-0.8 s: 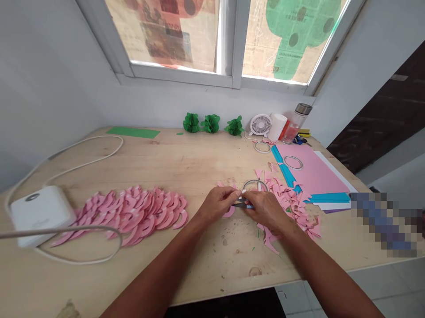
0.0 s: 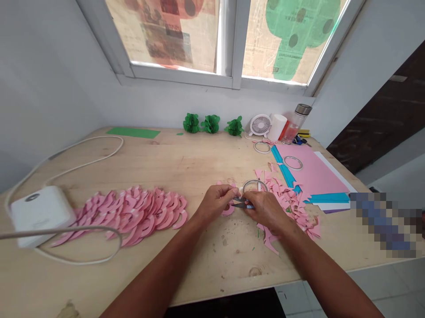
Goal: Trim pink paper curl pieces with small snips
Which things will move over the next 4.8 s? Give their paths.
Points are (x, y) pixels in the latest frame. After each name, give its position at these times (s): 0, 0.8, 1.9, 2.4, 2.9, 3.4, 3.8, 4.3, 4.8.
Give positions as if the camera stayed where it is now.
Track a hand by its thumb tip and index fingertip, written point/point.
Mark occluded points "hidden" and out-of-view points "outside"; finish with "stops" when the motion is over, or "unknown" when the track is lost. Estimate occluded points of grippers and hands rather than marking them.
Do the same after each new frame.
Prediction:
small metal snips: (242, 202) (242, 203) (247, 195) (254, 183) (250, 185) (246, 183) stops
pink paper curl piece: (230, 208) (230, 208) (225, 201) (225, 200) (229, 201) (234, 203) (234, 203) (234, 204) (238, 204)
left hand: (239, 190)/(240, 200) (240, 192)/(240, 201) (233, 182)/(229, 187) (230, 180)/(230, 186) (232, 182)/(235, 189) (237, 185)/(243, 190) (238, 185)/(244, 190) (239, 186)/(245, 192) (245, 198)/(247, 204)
right hand: (246, 207)/(243, 203) (246, 207)/(242, 201) (250, 200)/(249, 196) (255, 190)/(257, 186) (253, 186)/(251, 183) (247, 192)/(242, 192) (246, 192)/(244, 195) (247, 193)/(246, 198) (251, 188)/(253, 190)

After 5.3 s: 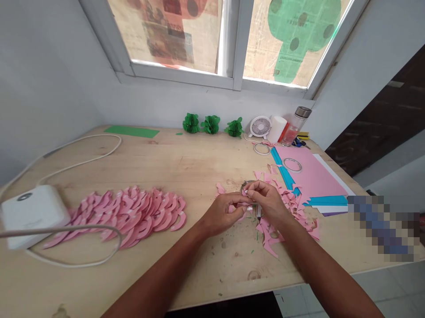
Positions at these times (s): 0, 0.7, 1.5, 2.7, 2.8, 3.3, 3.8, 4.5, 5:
pink paper curl piece: (242, 204) (244, 205) (246, 205) (247, 205) (247, 205) (247, 205) (248, 206) (250, 201) (241, 197)
left hand: (246, 209)/(259, 205) (247, 212)/(260, 211) (247, 213)/(264, 204) (249, 213)/(264, 206) (249, 213)/(264, 204) (248, 213)/(263, 201) (248, 215)/(264, 205) (247, 208)/(258, 202) (242, 197)/(247, 191)
right hand: (248, 193)/(250, 195) (248, 193)/(251, 194) (250, 193)/(252, 194) (249, 192)/(252, 194) (249, 193)/(254, 194) (253, 189)/(252, 188) (250, 189)/(252, 193) (258, 184)/(255, 183) (251, 194)/(248, 193)

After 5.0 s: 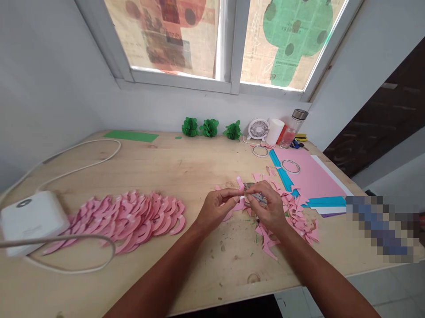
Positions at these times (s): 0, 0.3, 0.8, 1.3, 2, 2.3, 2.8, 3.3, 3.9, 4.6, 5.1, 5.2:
left hand: (240, 200)/(246, 194) (239, 199)/(243, 201) (240, 200)/(242, 205) (237, 195)/(241, 192) (234, 189)/(236, 185) (235, 190)/(232, 187) (235, 193)/(233, 193) (237, 195)/(235, 192) stops
right hand: (250, 196)/(246, 196) (248, 199)/(242, 197) (246, 199)/(243, 200) (247, 196)/(246, 197) (242, 199)/(242, 202) (241, 198)/(241, 202) (240, 200)/(241, 204) (241, 202)/(241, 206) stops

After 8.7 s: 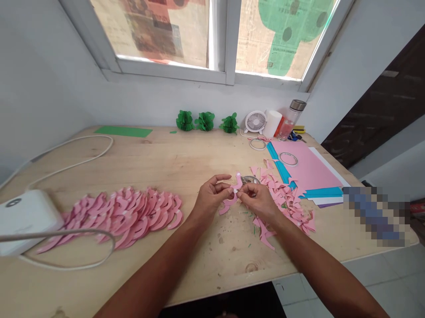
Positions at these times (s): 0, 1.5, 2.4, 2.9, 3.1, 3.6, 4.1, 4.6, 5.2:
pink paper curl piece: (235, 193) (231, 196) (231, 197) (229, 199) (229, 199) (229, 197) (233, 193) stops
right hand: (239, 194)/(240, 199) (238, 192)/(242, 197) (240, 192)/(238, 197) (239, 193)/(235, 196) (238, 194)/(235, 197) (241, 194)/(232, 193) (241, 191)/(238, 193) (237, 192)/(243, 199) (238, 192)/(243, 199)

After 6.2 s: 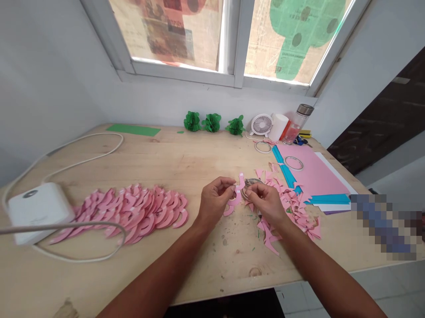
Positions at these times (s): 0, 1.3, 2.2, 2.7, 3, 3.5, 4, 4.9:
left hand: (237, 188)/(236, 185) (241, 193)/(240, 189) (242, 195)/(243, 189) (241, 190)/(237, 184) (241, 190)/(237, 184) (239, 188)/(235, 182) (239, 189)/(236, 183) (242, 191)/(239, 184)

